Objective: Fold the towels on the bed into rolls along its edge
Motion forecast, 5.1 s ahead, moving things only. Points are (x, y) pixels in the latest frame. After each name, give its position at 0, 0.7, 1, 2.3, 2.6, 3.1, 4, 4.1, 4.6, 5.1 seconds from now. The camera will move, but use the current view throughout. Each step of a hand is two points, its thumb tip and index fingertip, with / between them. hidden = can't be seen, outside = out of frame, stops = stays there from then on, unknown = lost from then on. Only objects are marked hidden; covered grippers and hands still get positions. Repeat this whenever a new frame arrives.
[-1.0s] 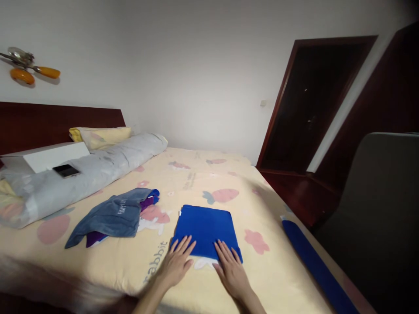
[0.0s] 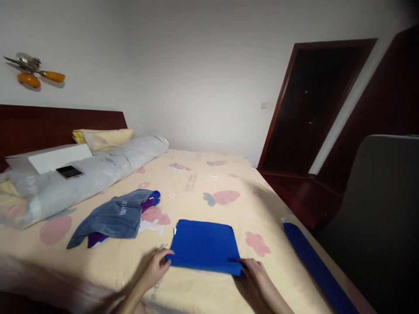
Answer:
bright blue towel: (205, 247) (205, 243) (205, 244) (205, 240) (205, 240) (204, 238) (202, 236) (202, 236) (201, 235) (218, 225)
left hand: (168, 261)/(175, 256) (199, 266)/(205, 246) (176, 261)/(184, 243) (196, 255)/(204, 237) (184, 254)/(192, 237) (172, 247)/(181, 238) (191, 245)/(196, 229) (184, 245)/(189, 229) (170, 243)/(179, 230) (203, 259)/(206, 250)
right hand: (241, 266)/(235, 263) (206, 266)/(204, 246) (233, 269)/(230, 248) (210, 253)/(206, 236) (224, 256)/(219, 240) (234, 246)/(229, 241) (209, 244)/(206, 228) (218, 244)/(215, 229) (229, 242)/(223, 230) (235, 206)/(224, 197)

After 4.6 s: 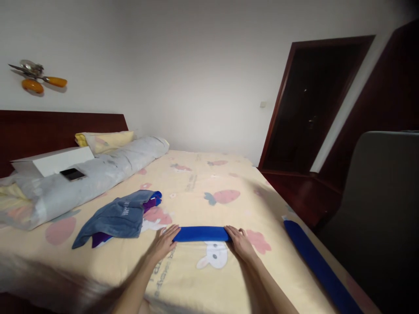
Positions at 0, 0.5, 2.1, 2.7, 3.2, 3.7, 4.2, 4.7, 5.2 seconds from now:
bright blue towel: (202, 234) (219, 222) hidden (297, 262) stops
gray-blue towel with white lettering: (117, 218) (117, 218) (117, 216) (114, 213) (131, 229) (181, 264) (207, 262) (211, 263) (216, 258)
purple towel: (100, 238) (100, 238) (100, 238) (100, 238) (100, 238) (100, 238) (115, 225) stops
bright blue towel: (157, 196) (157, 196) (157, 196) (157, 196) (157, 196) (157, 196) (114, 210) (118, 204) (118, 204)
left hand: (173, 242)/(181, 229) (205, 257)/(207, 248) (142, 228)/(133, 222) (126, 218)/(124, 219) (173, 220)/(173, 224) (168, 233)/(171, 237) (136, 217)/(132, 211) (173, 230)/(170, 225) (184, 221)/(185, 219)
right hand: (230, 240)/(224, 229) (234, 203)/(224, 195) unknown

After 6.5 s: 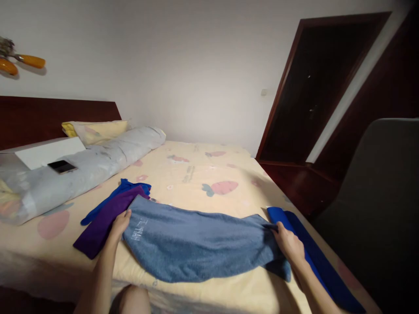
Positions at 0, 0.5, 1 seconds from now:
left hand: (131, 210)/(132, 211) (146, 213)/(147, 208) (146, 201)/(146, 201)
right hand: (273, 229)/(275, 229) (258, 217)/(261, 217) (263, 204)/(262, 206)

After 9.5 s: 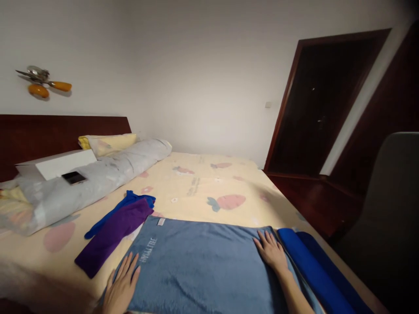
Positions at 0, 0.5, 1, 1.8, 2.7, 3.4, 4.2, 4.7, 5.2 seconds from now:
gray-blue towel with white lettering: (208, 266) (208, 266) (208, 265) (215, 262) (207, 226) (208, 220) (203, 220) (204, 191) (205, 244)
left hand: (136, 274)/(137, 257) (214, 239)/(214, 226) (212, 224)/(213, 223) unknown
right hand: (256, 241)/(261, 232) (203, 309)/(204, 282) (199, 300)/(200, 271) (219, 270)/(222, 267) (254, 186)/(254, 180) (252, 182)/(251, 183) (244, 188)/(249, 191) (239, 165)/(244, 167) (254, 271)/(255, 276)

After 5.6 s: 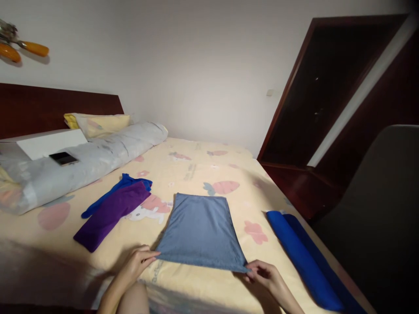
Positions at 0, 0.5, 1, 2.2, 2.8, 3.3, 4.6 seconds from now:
left hand: (157, 258)/(162, 255) (179, 257)/(189, 244) (176, 251)/(178, 234) (179, 209)/(178, 201) (173, 262)/(180, 245) (152, 270)/(164, 261) (167, 257)/(178, 244)
right hand: (247, 271)/(245, 275) (216, 253)/(213, 242) (224, 261)/(224, 240) (219, 213)/(223, 206) (218, 264)/(217, 243) (241, 283)/(230, 269) (231, 265)/(223, 250)

